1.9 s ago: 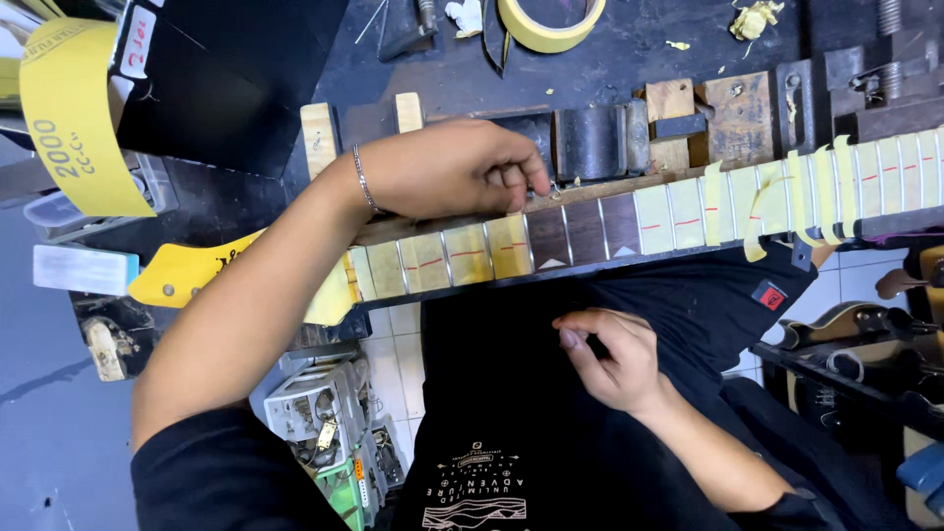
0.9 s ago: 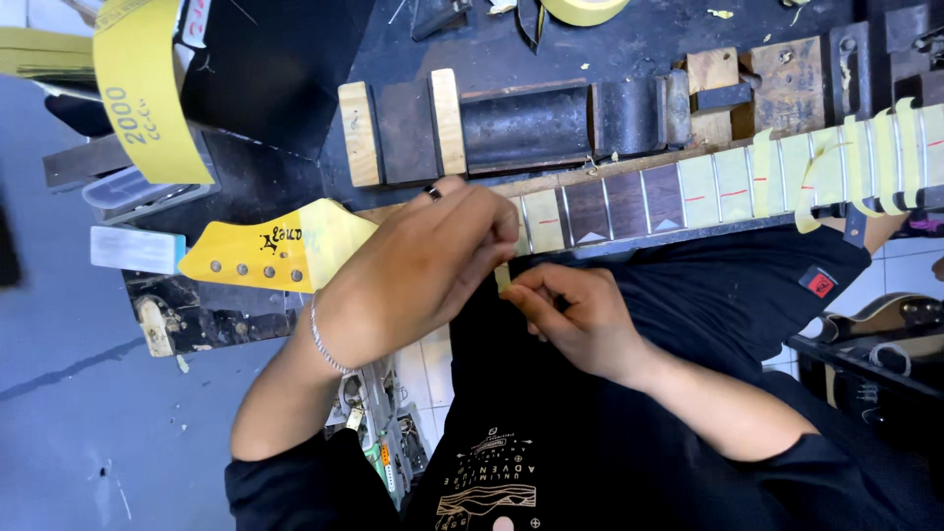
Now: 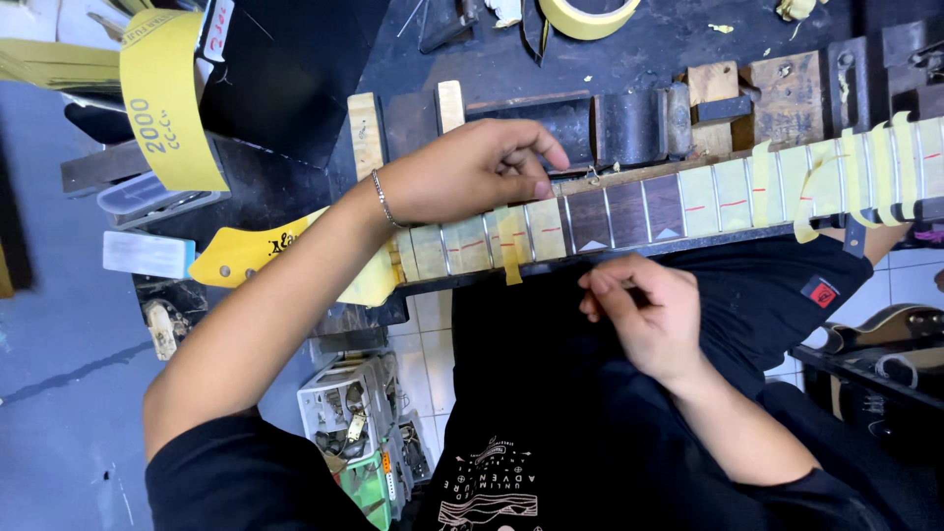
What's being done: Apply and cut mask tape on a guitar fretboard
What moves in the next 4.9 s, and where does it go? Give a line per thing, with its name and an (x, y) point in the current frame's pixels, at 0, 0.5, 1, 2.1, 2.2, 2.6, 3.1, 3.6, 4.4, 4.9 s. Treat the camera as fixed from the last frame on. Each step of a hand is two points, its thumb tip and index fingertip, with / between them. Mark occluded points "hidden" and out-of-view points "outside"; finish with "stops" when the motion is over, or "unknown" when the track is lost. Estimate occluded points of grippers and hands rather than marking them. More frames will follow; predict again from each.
wide masking tape piece with red mark: (546, 230) (546, 230) (546, 230) (546, 230) (546, 230) (546, 230) (546, 230) (550, 224) (556, 235) (615, 237)
left hand: (542, 189)/(560, 175) (556, 205)/(575, 191) (558, 198)/(573, 181) (551, 195)/(583, 179) (557, 193)/(578, 183) (549, 189)/(544, 174) (555, 188)/(564, 179) (544, 171)/(573, 133) (555, 219)/(567, 185) (565, 345)/(568, 344)
right hand: (591, 275)/(581, 290) (610, 248)/(611, 280) (612, 242)/(612, 280) (609, 245)/(611, 282) (611, 246)/(613, 283) (611, 243)/(611, 277) (620, 248)/(616, 275) (623, 249)/(617, 277) (595, 268)/(595, 237) (570, 344)/(603, 348)

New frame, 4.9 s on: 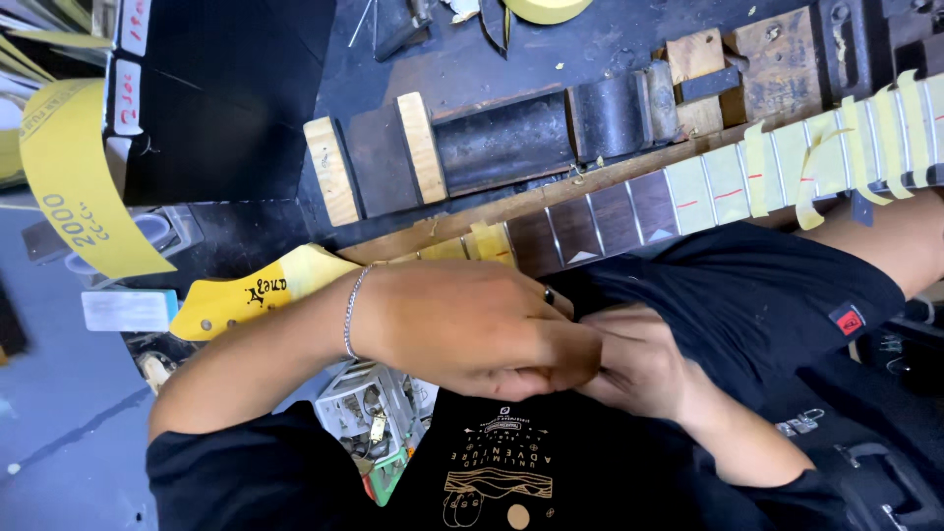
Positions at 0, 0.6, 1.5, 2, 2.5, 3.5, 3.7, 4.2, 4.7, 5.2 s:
wide masking tape piece with red mark: (591, 253) (657, 242) (647, 193) (651, 207) (650, 209) stops
left hand: (547, 385)/(550, 383) (678, 216)/(683, 192) (660, 136)/(662, 124) (658, 169)/(668, 144) (658, 158)/(664, 142) (667, 162)/(664, 135) (668, 159)/(662, 135) (664, 157)/(657, 133) (662, 158)/(654, 135) (667, 161)/(662, 139)
right hand: (558, 366)/(594, 364) (658, 254)/(659, 278) (662, 239)/(649, 268) (667, 237)/(633, 267) (666, 240)/(637, 272) (669, 242)/(637, 276) (667, 245)/(638, 277) stops

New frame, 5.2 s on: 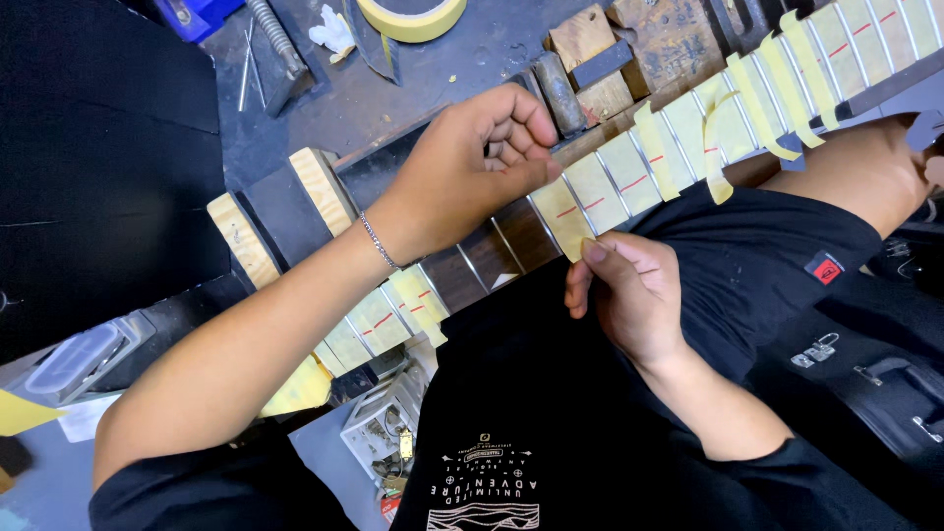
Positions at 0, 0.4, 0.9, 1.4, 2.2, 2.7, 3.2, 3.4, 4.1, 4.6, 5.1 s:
left hand: (561, 167)/(549, 148) (554, 166)/(523, 149) (560, 179)/(540, 145) (556, 179)/(522, 145) (549, 165)/(519, 137) (554, 168)/(512, 130) (542, 140)/(510, 81) (485, 79)/(473, 46) (553, 156)/(554, 137) (562, 170)/(561, 156) (548, 174)/(556, 147)
right hand: (588, 244)/(574, 282) (612, 241)/(602, 285) (579, 241)/(581, 273) (581, 247)/(580, 267) stops

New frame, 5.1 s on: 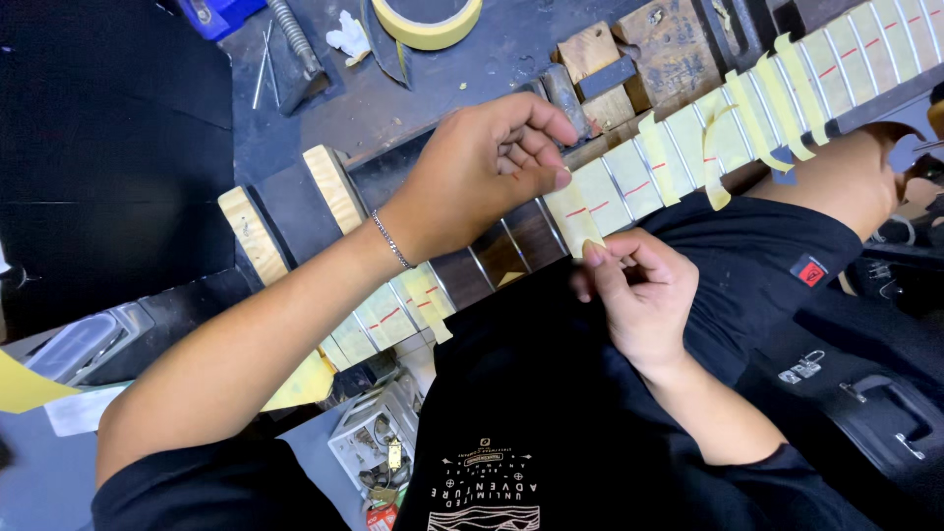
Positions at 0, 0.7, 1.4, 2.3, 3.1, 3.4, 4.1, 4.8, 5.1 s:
wide masking tape piece with red mark: (572, 215) (573, 214) (573, 214) (570, 212) (570, 211) (571, 212) (576, 211) (589, 228) (589, 216)
left hand: (561, 173)/(570, 147) (568, 172)/(563, 144) (566, 165)/(556, 142) (577, 233)/(564, 143) (566, 227)/(552, 198) (549, 195)/(545, 201) (551, 193)/(544, 201) (589, 193)/(588, 193) (574, 168)/(575, 175)

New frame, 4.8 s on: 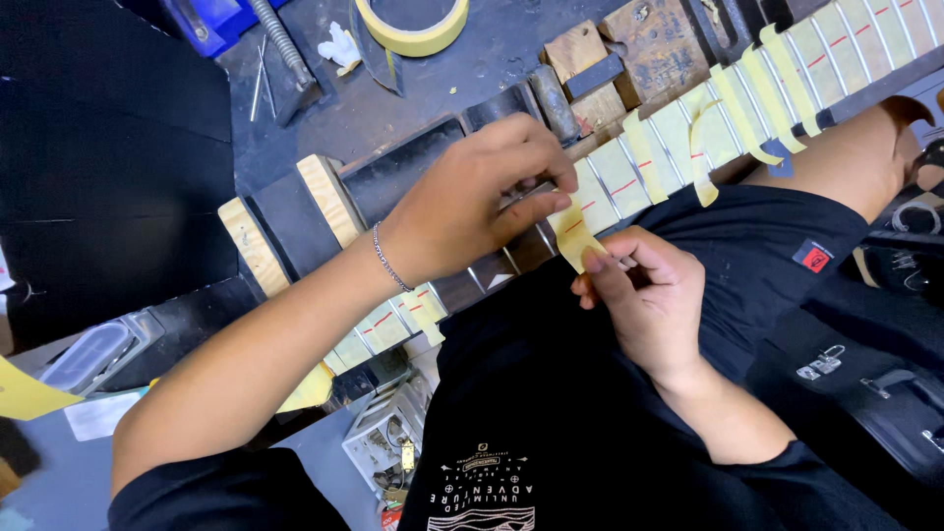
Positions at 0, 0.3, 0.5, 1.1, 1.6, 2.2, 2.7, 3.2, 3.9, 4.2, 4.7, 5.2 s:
wide masking tape piece with red mark: (572, 230) (571, 218) (563, 217) (504, 253) (449, 278) stops
left hand: (567, 196)/(566, 196) (551, 171)/(553, 178) (546, 172)/(545, 177) (472, 204)/(494, 191) (432, 237)/(433, 220) (429, 222)/(427, 225) (441, 257)/(442, 234) (444, 251)/(435, 231) (444, 250)/(435, 225) (444, 259)/(440, 224) (423, 256)/(449, 240) (420, 257)/(443, 238)
right hand: (590, 252)/(592, 272) (588, 244)/(586, 268) (581, 242)/(581, 268) (526, 281)/(530, 299) (477, 306)/(472, 326) (477, 314)/(478, 320) (475, 310)/(475, 320) (473, 312)/(473, 325) (477, 309)/(475, 324) (474, 309)/(475, 328) (473, 308)/(474, 330) (473, 310)/(470, 321)

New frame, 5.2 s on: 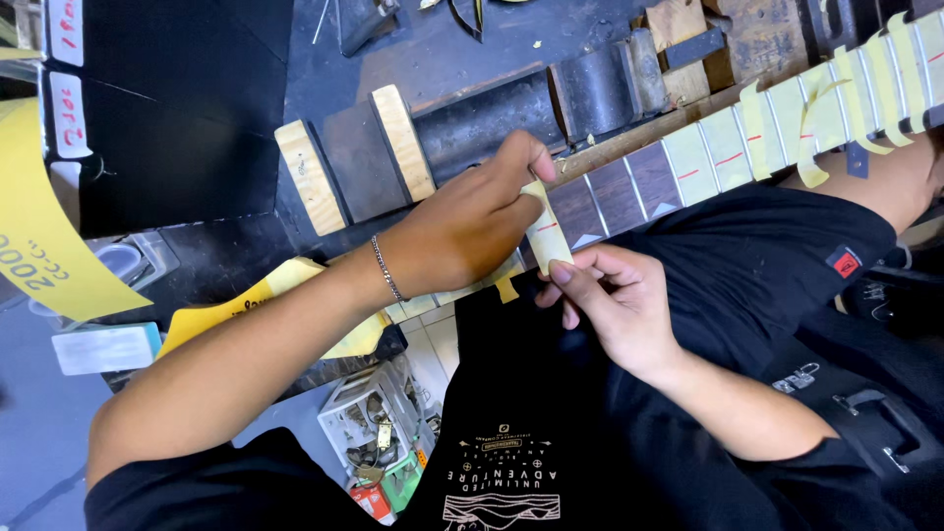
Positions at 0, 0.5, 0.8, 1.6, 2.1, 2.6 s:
left hand: (522, 199)/(543, 185) (539, 231)/(560, 167) (545, 251)/(563, 172) (550, 261)/(559, 177) (537, 226)/(567, 184) (523, 181)/(550, 171)
right hand: (556, 267)/(546, 279) (558, 268)/(549, 282) (565, 266)/(549, 288) (568, 267)/(553, 290) (569, 271)/(554, 282) (576, 265)/(554, 275)

